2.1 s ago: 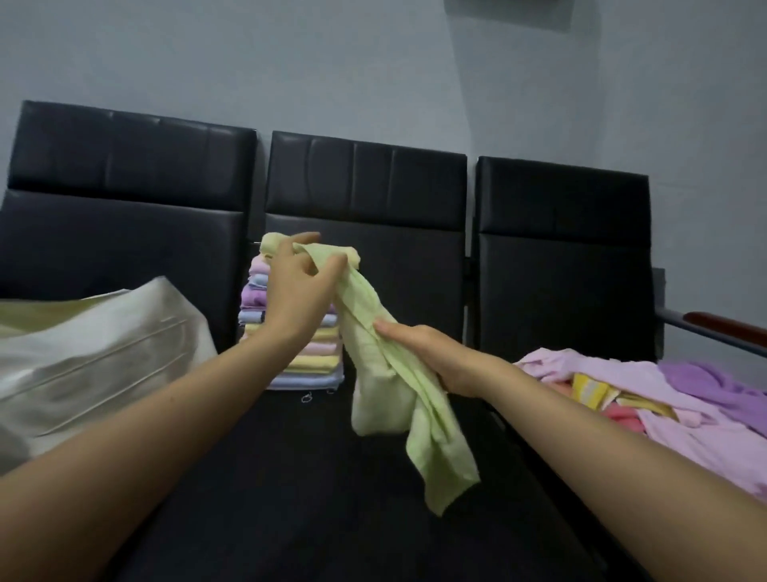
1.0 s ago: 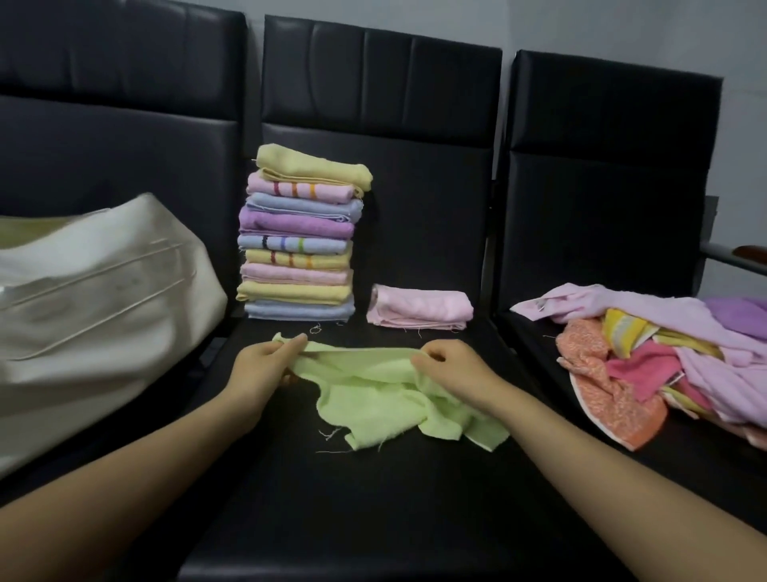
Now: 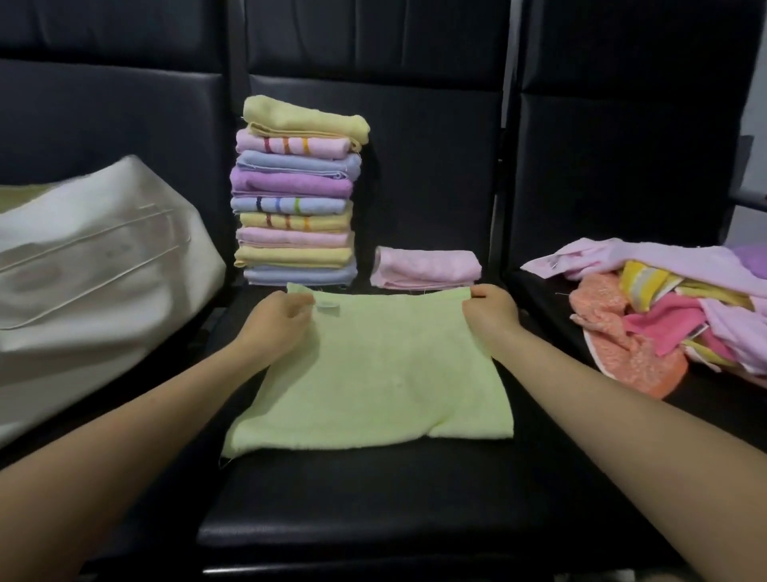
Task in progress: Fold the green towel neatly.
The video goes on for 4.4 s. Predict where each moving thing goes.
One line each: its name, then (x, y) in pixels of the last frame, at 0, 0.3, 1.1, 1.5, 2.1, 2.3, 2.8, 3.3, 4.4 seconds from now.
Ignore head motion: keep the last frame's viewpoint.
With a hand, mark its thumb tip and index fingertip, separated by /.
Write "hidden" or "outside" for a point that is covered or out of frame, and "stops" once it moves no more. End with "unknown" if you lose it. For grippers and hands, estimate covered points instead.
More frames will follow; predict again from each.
light green towel: (378, 370) (364, 372) (369, 353) (364, 347) (374, 362) (390, 396) (372, 360) (385, 365) (360, 366)
left hand: (305, 308)/(312, 305) (298, 317)/(281, 280) (336, 364)/(345, 356) (363, 392)/(363, 376) (296, 343)/(310, 359) (326, 379)/(328, 384) (290, 322)/(294, 325) (324, 320)/(323, 307) (351, 349)/(358, 329)
right hand: (464, 306)/(455, 300) (433, 309)/(432, 291) (430, 363)/(421, 342) (390, 382)/(387, 377) (451, 340)/(441, 343) (465, 356)/(459, 356) (446, 318)/(450, 327) (449, 339)/(485, 330) (387, 354)/(414, 344)

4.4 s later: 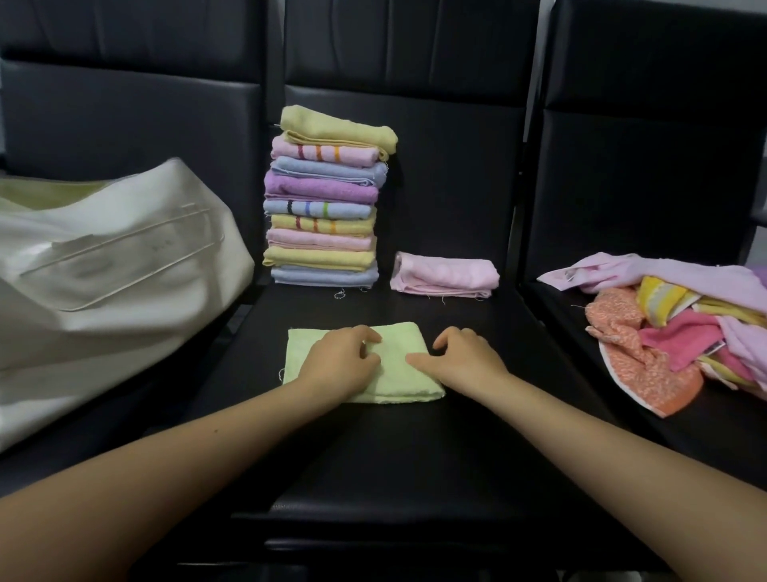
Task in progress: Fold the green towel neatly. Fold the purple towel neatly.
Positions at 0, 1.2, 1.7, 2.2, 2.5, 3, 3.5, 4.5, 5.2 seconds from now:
light green towel: (381, 364) (364, 369) (373, 329) (386, 298) (436, 238) (460, 264) (436, 259) stops
left hand: (373, 347)/(380, 329) (346, 342)/(347, 329) (344, 304)/(351, 358) (372, 289)/(374, 284) (404, 242)/(394, 228) (459, 271)/(460, 259) (657, 306)/(637, 316) (701, 274)/(673, 277) outside
right hand: (407, 354)/(433, 346) (368, 353)/(400, 371) (380, 311)/(366, 304) (415, 318)/(410, 321) (470, 245)/(470, 244) (557, 286)/(547, 284) (716, 262)/(737, 255) outside outside

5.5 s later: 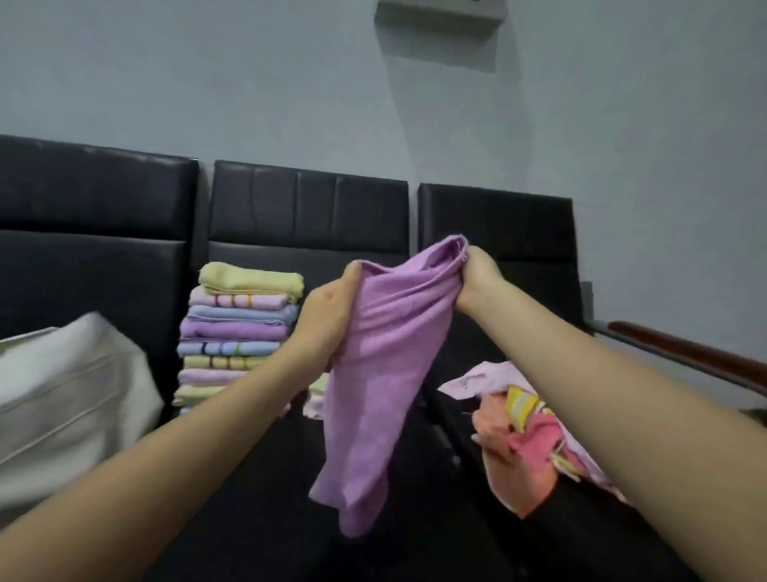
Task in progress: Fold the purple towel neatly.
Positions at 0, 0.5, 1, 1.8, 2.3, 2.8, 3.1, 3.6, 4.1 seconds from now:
purple towel: (381, 366) (264, 481) (280, 475) (251, 488) (271, 474) (257, 490) (259, 498) (249, 488) (272, 454)
left hand: (355, 259)/(375, 287) (226, 424)/(220, 453) (274, 474)/(261, 494) (210, 417)/(217, 419) (214, 422)/(228, 424) (230, 423)/(227, 447) (241, 470)/(227, 486) (243, 421)/(267, 435) (221, 390)/(233, 402)
right hand: (445, 249)/(428, 253) (296, 424)/(284, 431) (303, 486)/(311, 493) (294, 470)/(291, 471) (348, 403)/(344, 410) (297, 473)/(300, 479) (288, 476)/(285, 481) (266, 447)/(257, 456) (319, 384)/(297, 394)

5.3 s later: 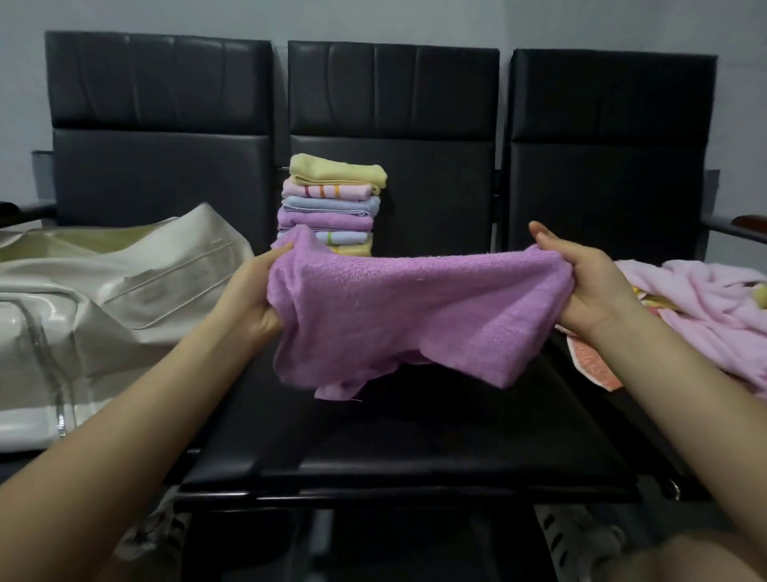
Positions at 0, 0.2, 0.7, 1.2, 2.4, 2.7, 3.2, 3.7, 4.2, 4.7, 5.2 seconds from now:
purple towel: (413, 314) (434, 370) (417, 434) (401, 390) (401, 410) (397, 407) (402, 418) (399, 398) (404, 417) (392, 404) (391, 358)
left hand: (298, 244)/(310, 252) (305, 280)/(317, 289) (327, 331)/(320, 354) (303, 291)/(317, 285) (333, 293)/(338, 298) (293, 290)/(300, 291) (311, 315)/(301, 332) (283, 305)/(293, 284) (336, 321)/(338, 315) (367, 469)/(362, 449) (364, 322)/(366, 332)
right hand: (530, 236)/(523, 229) (544, 263)/(538, 252) (470, 336)/(472, 346) (434, 277)/(439, 277) (434, 316)/(438, 323) (449, 303)/(451, 317) (416, 335)/(441, 324) (463, 307)/(458, 300) (449, 321)/(441, 319) (435, 470)/(436, 442) (413, 328)/(424, 330)

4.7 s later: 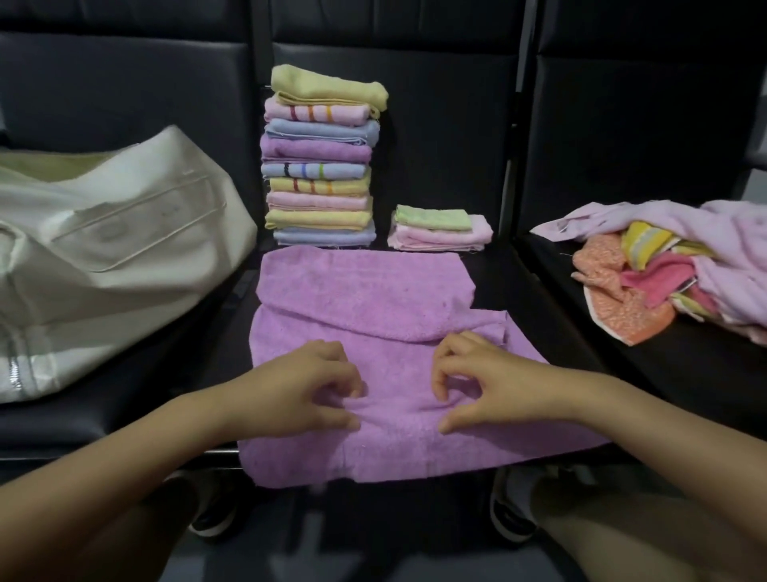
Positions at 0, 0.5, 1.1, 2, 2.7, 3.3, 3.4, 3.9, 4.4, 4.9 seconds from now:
purple towel: (389, 360) (389, 308) (387, 306) (376, 304) (389, 340) (378, 336) (380, 336) (391, 264) (406, 162) (400, 342)
left hand: (360, 430)/(356, 408) (360, 267)/(362, 279) (384, 316)/(381, 312) (318, 267)/(314, 283) (281, 284)/(285, 290) (289, 276)/(286, 275) (292, 277)/(288, 272) (267, 185)/(281, 193) outside (284, 198)/(284, 202)
right hand: (436, 430)/(438, 401) (416, 275)/(428, 278) (407, 320)/(409, 311) (427, 288)/(432, 304) (464, 282)/(470, 291) (464, 281)/(462, 278) (468, 285)/(468, 282) (518, 158)/(514, 158) outside (515, 206)/(511, 216)

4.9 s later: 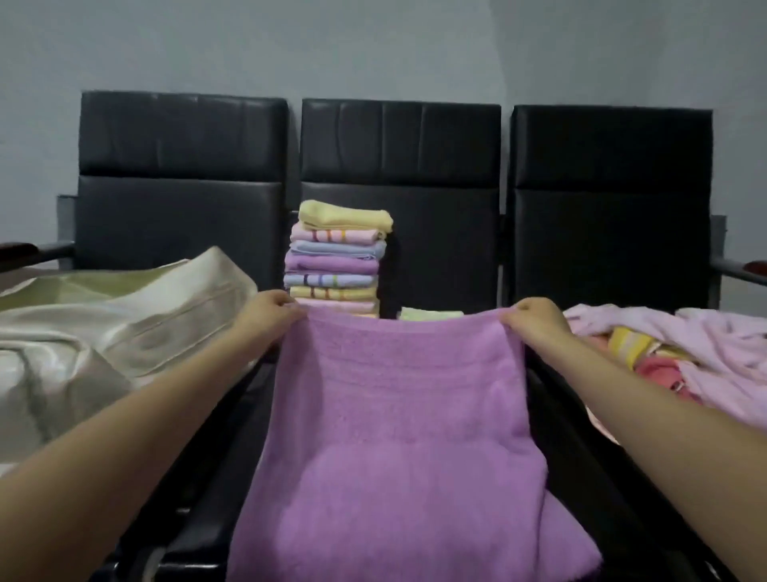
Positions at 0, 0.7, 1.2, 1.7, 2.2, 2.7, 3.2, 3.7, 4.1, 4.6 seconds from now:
purple towel: (405, 446) (391, 446) (398, 435) (383, 432) (385, 431) (383, 426) (375, 426) (375, 414) (375, 409) (393, 401)
left hand: (304, 310)/(304, 313) (316, 359)/(307, 342) (352, 384)/(359, 379) (385, 494)/(387, 454) (288, 460)/(272, 424) (257, 464)/(266, 428) (254, 514)/(247, 500) (293, 471)/(284, 469) (319, 387)/(306, 399) (321, 368)/(328, 382)
right hand: (504, 316)/(501, 325) (462, 353)/(467, 334) (491, 400)/(500, 388) (525, 457)/(545, 473) (478, 467)/(478, 429) (348, 509)/(350, 477) (337, 498)/(345, 488) (320, 454)/(343, 461) (407, 412)/(417, 409) (473, 402)/(468, 406)

